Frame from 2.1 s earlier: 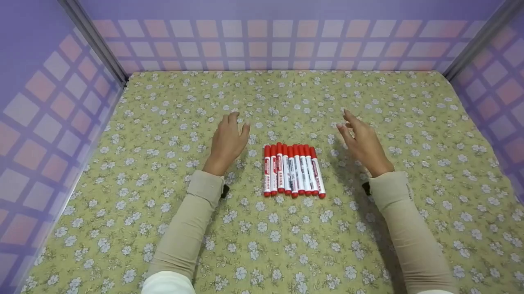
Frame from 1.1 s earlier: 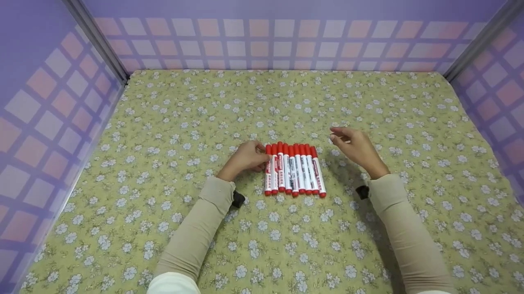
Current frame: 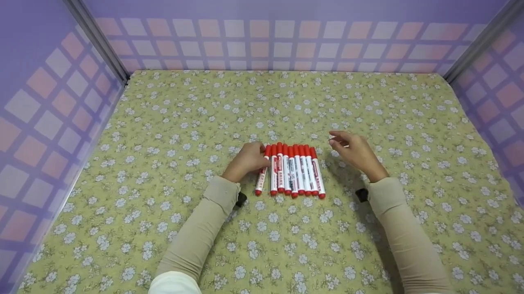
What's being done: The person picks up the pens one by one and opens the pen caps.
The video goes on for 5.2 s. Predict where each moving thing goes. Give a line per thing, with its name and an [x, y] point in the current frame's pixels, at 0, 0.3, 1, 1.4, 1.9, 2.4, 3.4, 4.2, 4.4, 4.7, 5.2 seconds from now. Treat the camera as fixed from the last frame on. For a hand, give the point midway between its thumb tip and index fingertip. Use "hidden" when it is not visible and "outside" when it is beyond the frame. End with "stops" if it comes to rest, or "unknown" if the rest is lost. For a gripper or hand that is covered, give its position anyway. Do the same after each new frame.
white and red marker pen: [263, 173] [261, 173] [254, 159] [269, 144] [277, 141] [284, 140] [292, 140] [296, 144] stops
red pen cap: [269, 150] [268, 149] [274, 142] [282, 137] [291, 137] [300, 139] [304, 139] hidden hidden hidden hidden
left hand: [265, 155] [265, 153] [268, 141] [275, 136] [284, 136] [290, 138] [295, 138] [295, 144] [295, 145] stops
right hand: [325, 134] [325, 134] [323, 134] [320, 134] [312, 133] [303, 135] [294, 139] [298, 147] stops

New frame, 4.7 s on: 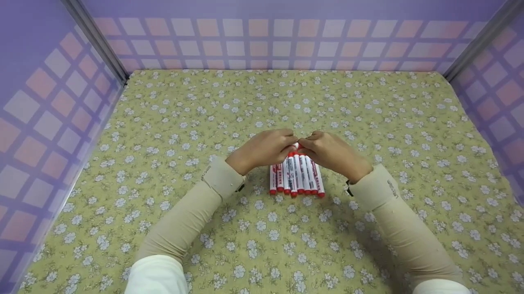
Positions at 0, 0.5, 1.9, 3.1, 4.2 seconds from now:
white and red marker pen: [295, 145] [295, 146] [285, 143] [225, 135] [176, 147]
left hand: [293, 145] [292, 148] [283, 145] [231, 135] [181, 132]

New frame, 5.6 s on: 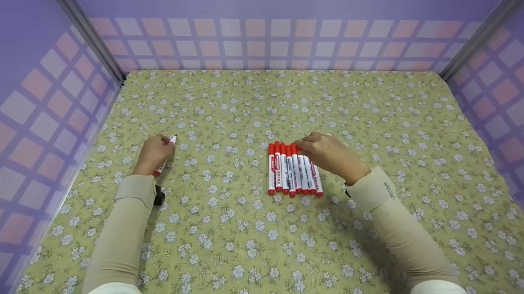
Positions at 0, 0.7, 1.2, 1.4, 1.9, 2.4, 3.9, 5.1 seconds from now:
red pen cap: hidden hidden hidden hidden [308, 137] [325, 130] [379, 126] [387, 138]
left hand: [170, 139] [168, 137] [168, 134] [171, 132] [192, 127] [225, 134] [275, 169] [274, 171]
right hand: [293, 147] [294, 147] [294, 145] [295, 144] [304, 137] [317, 129] [372, 124] [379, 136]

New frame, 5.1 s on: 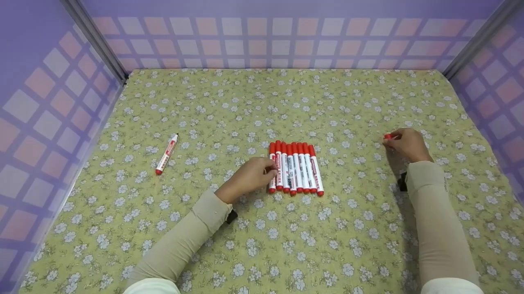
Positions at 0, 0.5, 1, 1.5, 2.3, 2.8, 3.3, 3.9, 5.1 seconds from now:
white and red marker pen: [272, 171] [272, 171] [272, 171] [272, 171] [272, 171] [272, 171] [271, 171] [268, 168] [266, 157]
red pen cap: [272, 148] [272, 148] [272, 148] [272, 148] [272, 148] [272, 148] [272, 148] [271, 145] [277, 136]
left hand: [274, 170] [274, 171] [274, 170] [273, 168] [269, 157] [273, 155] [273, 155] [269, 151] [269, 143]
right hand: [381, 135] [380, 136] [382, 134] [385, 133] [370, 127] [353, 128] [344, 131] [340, 133] [334, 134]

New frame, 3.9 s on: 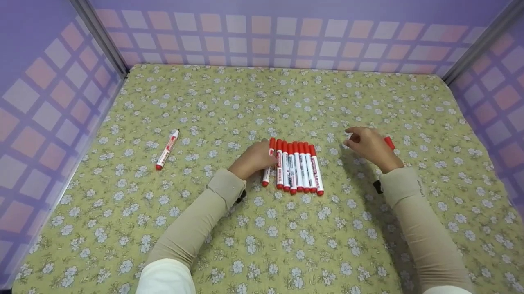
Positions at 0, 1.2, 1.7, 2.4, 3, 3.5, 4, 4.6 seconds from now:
white and red marker pen: [269, 166] [267, 155] [267, 147] [277, 139] [281, 143] [283, 143] stops
red pen cap: [273, 143] [279, 134] [287, 133] [295, 134] [302, 142] stops
left hand: [270, 149] [271, 142] [274, 137] [279, 135] [286, 139] stops
right hand: [341, 134] [336, 135] [328, 134] [313, 136] [301, 138] [295, 140] [290, 145] [290, 146]

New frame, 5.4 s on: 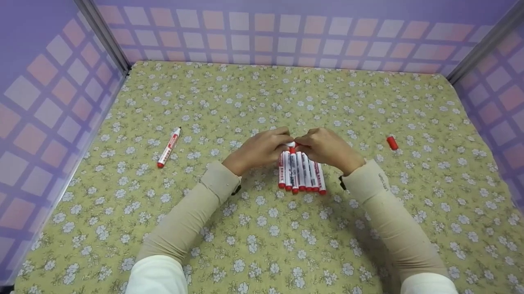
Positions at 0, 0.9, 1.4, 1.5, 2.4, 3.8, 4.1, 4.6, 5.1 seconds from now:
white and red marker pen: [291, 145] [290, 140] [291, 140] [289, 140] [251, 130] [187, 122] [177, 126] [165, 133] [161, 142]
red pen cap: [300, 145] [298, 140] hidden hidden hidden hidden hidden [312, 148] [312, 149]
left hand: [289, 143] [289, 139] [289, 139] [288, 138] [255, 128] [191, 117] [180, 120] [168, 125] [166, 130]

